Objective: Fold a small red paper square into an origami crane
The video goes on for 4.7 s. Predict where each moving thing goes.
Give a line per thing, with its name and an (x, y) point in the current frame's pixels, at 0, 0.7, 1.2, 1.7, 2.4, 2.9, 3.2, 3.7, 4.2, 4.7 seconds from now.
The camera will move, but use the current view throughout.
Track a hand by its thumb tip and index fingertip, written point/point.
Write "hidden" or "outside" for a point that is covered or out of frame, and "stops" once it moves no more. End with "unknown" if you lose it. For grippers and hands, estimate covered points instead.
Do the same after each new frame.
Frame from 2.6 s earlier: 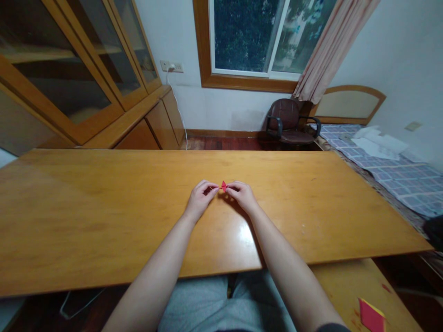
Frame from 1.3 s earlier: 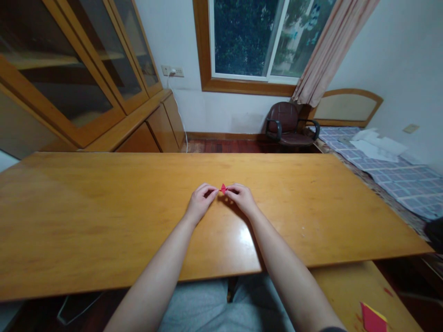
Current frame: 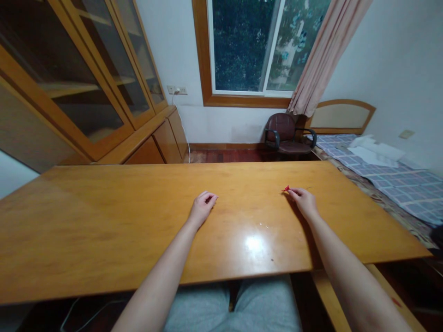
small red origami crane: (287, 189) (289, 190) (290, 193) (290, 193) (290, 192) (280, 194) (258, 196) (230, 206) stops
left hand: (216, 197)/(217, 200) (216, 198)/(217, 201) (216, 198)/(217, 201) (216, 198)/(217, 201) (217, 198)/(218, 202) (218, 198)/(218, 202) (221, 202)/(222, 203) (226, 210)/(228, 209) stops
right hand: (289, 191)/(288, 191) (291, 191)/(288, 189) (293, 195)/(290, 193) (296, 193)/(294, 192) (290, 193)/(290, 192) (281, 194)/(282, 192) (260, 199)/(259, 196) (232, 209)/(231, 207) (231, 210)/(230, 209) (232, 210)/(229, 210)

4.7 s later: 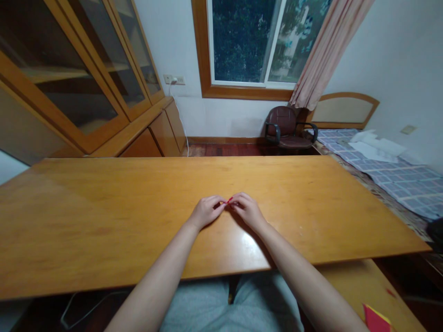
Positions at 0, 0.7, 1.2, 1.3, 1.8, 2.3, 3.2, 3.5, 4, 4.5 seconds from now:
left hand: (224, 205)/(227, 205) (224, 203)/(226, 203) (222, 199)/(222, 198) (221, 198)/(221, 198) (224, 202)/(225, 202) (224, 201)/(224, 202) (225, 203)/(225, 205) stops

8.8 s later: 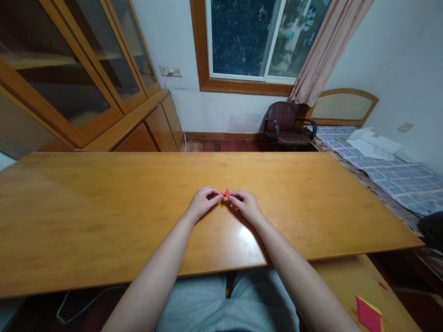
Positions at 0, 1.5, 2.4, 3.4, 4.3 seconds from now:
small red origami crane: (227, 195) (247, 182) (282, 181) stops
right hand: (229, 198)/(227, 199) (249, 186)/(247, 186) (288, 181)/(287, 182) (282, 186)/(281, 187) (243, 201)/(242, 202)

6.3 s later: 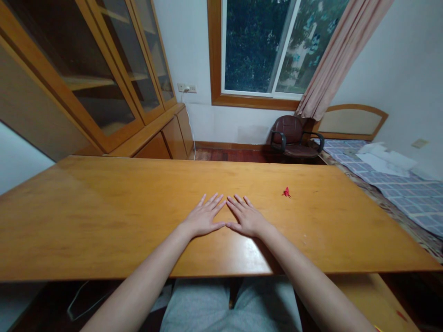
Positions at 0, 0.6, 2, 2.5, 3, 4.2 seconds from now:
small red origami crane: (287, 192) (287, 192) (287, 192) (286, 193) (282, 190) (234, 212)

